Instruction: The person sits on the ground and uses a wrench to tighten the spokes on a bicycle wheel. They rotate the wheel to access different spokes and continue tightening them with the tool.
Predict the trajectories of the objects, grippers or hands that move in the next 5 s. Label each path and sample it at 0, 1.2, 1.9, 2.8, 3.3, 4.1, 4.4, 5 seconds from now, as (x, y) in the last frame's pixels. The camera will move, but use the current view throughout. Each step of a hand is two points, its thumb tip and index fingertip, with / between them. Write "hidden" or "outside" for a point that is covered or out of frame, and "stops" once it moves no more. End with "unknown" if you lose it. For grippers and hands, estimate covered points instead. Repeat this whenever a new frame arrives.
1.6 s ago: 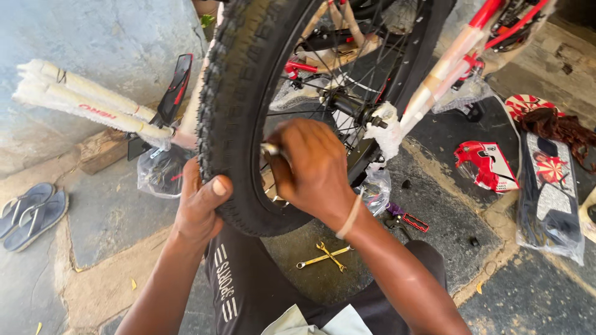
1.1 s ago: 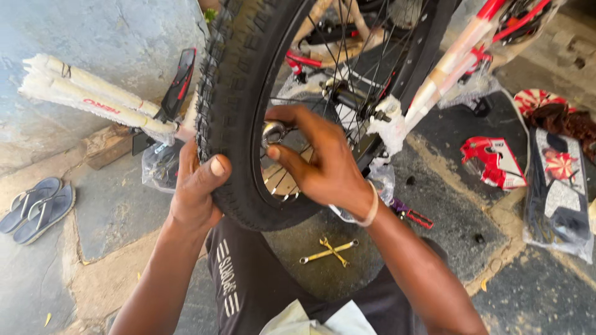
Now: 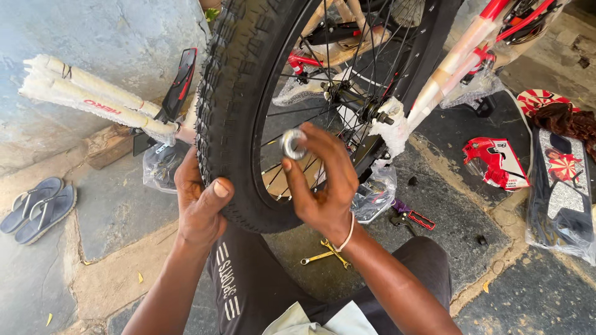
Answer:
black bicycle wheel with fat tire: (312, 98) (321, 106) (315, 101) (321, 101) (327, 103) stops
round silver spoke wrench: (293, 143) (277, 147) (302, 116) (279, 134) (285, 141) (282, 133) (277, 130) (282, 138)
left hand: (223, 185)/(225, 139) (229, 185)/(249, 144) (230, 166)/(229, 119) (234, 178)/(241, 135) (235, 195)/(257, 129) (227, 166)/(235, 125) (230, 164)/(243, 117) (233, 168)/(246, 127)
right hand: (286, 159)/(296, 139) (278, 156)/(286, 139) (297, 134)/(309, 116) (276, 160)/(272, 120) (278, 160)/(289, 145) (283, 148)/(284, 132) (286, 138)/(285, 118) (277, 149)/(287, 127)

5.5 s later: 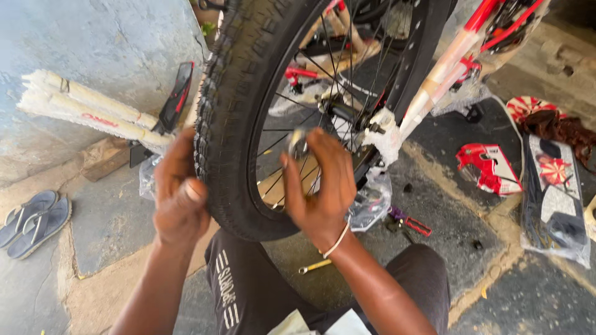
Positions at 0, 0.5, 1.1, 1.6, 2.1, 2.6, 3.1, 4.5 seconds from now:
round silver spoke wrench: (297, 143) (267, 142) (262, 141) (264, 145) (261, 148) (265, 142) (272, 146) (266, 146)
left hand: (198, 183)/(211, 119) (203, 175)/(235, 140) (205, 176)/(236, 142) (202, 177)/(231, 139) (206, 172)/(229, 123) (206, 166)/(224, 133) (212, 167)/(233, 130) (211, 184)/(229, 144)
right hand: (287, 150)/(306, 135) (262, 157)/(260, 124) (265, 138)/(262, 123) (272, 147)/(272, 129) (265, 155)/(270, 141) (275, 150)/(270, 137) (277, 146)/(277, 125) (265, 149)/(268, 131)

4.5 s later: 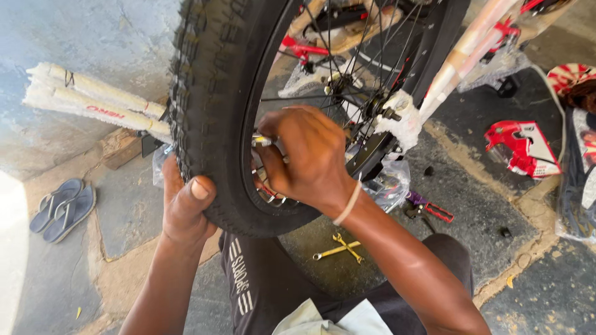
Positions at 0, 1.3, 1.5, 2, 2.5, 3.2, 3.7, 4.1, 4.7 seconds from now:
black bicycle wheel with fat tire: (305, 96) (319, 92) (323, 90) (313, 96) (306, 93) (319, 94) (321, 99) (306, 97) (309, 97)
round silver spoke wrench: (263, 140) (274, 137) (281, 126) (271, 128) (261, 133) (278, 111) (277, 134) (261, 118) (263, 126)
left hand: (200, 187)/(223, 139) (210, 174)/(228, 121) (210, 172)/(239, 123) (202, 176)/(238, 120) (198, 178)/(224, 129) (213, 163)/(228, 116) (226, 179)/(238, 111) (216, 177)/(228, 130) (212, 176)/(228, 129)
right hand: (262, 143)/(263, 124) (279, 138)/(279, 126) (288, 144)/(292, 117) (267, 152)/(271, 133) (264, 143)/(264, 120) (275, 117)/(280, 91) (277, 144)/(279, 129) (269, 125)/(272, 116) (273, 141)/(265, 106)

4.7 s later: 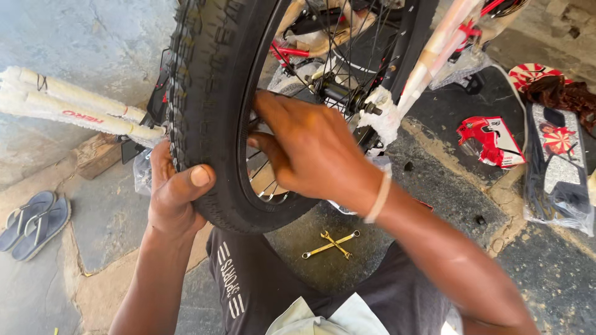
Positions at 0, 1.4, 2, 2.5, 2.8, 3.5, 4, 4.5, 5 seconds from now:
round silver spoke wrench: (253, 123) (260, 139) (260, 137) (262, 138) (251, 135) (260, 131) (256, 133) (257, 138) (264, 132)
left hand: (205, 172)/(218, 127) (201, 189)/(219, 144) (199, 188)/(221, 140) (203, 186)/(201, 135) (193, 185)/(192, 137) (201, 178)/(214, 126) (206, 180)/(219, 124) (206, 184)/(216, 128) (213, 177)/(218, 125)
right hand: (263, 137)/(255, 103) (253, 167)/(252, 124) (259, 161)/(268, 143) (270, 156)/(262, 113) (260, 154)/(257, 130) (260, 150)/(267, 123) (261, 155)/(273, 136) (262, 141)/(267, 123) (266, 153)/(274, 141)

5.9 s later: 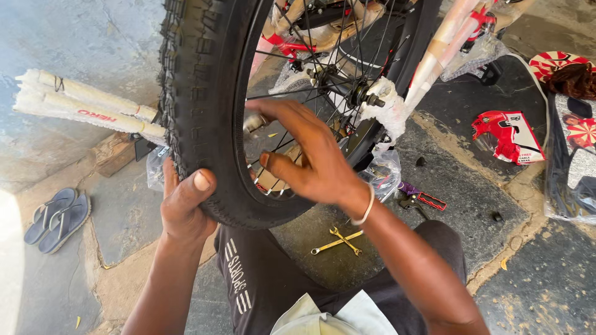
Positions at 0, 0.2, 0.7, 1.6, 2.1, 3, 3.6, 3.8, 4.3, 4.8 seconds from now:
round silver spoke wrench: (253, 123) (254, 128) (264, 134) (260, 134) (252, 132) (258, 135) (252, 121) (252, 121) (258, 128) (256, 122)
left hand: (205, 177)/(208, 128) (209, 176)/(217, 131) (215, 188)/(215, 135) (196, 174)/(217, 130) (190, 169)/(212, 126) (189, 174)/(212, 125) (193, 167)/(214, 127) (193, 171)/(210, 128) (201, 168)/(219, 119) (200, 165)/(219, 118)
right hand: (266, 157)/(256, 105) (259, 147)/(257, 120) (265, 148)/(274, 132) (261, 153)/(266, 134) (264, 134)/(262, 130) (256, 157)/(263, 135) (256, 124)/(257, 98) (256, 137)/(257, 109) (269, 142)/(269, 114) (258, 146)/(258, 126)

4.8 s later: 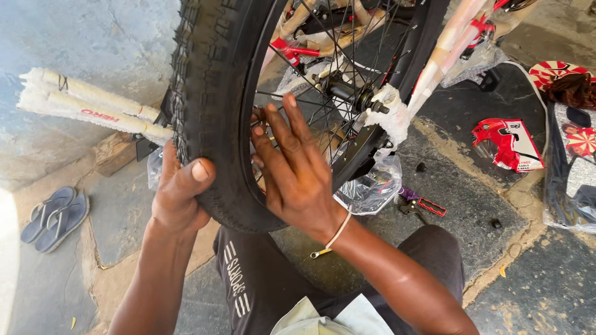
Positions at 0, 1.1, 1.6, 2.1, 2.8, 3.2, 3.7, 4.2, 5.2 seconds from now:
black bicycle wheel with fat tire: (302, 96) (301, 97) (291, 98) (290, 105) (298, 103) (296, 97) (295, 99) (295, 98) (301, 102)
round silver spoke wrench: (259, 121) (263, 120) (254, 143) (251, 154) (262, 142) (285, 145) (251, 139) (254, 132) (259, 140)
left hand: (202, 164)/(221, 117) (205, 177)/(221, 122) (189, 193)/(204, 140) (193, 195)/(209, 145) (194, 193)/(215, 141) (197, 205)/(212, 153) (198, 198)/(209, 145) (194, 191)/(213, 136) (203, 179)/(226, 143)
right hand: (260, 145)/(261, 125) (270, 141)/(280, 123) (264, 172)/(255, 121) (262, 162)/(247, 128) (254, 153)/(261, 129) (283, 150)/(286, 141) (259, 162)/(249, 124) (265, 149)/(260, 125) (261, 150)/(267, 130)

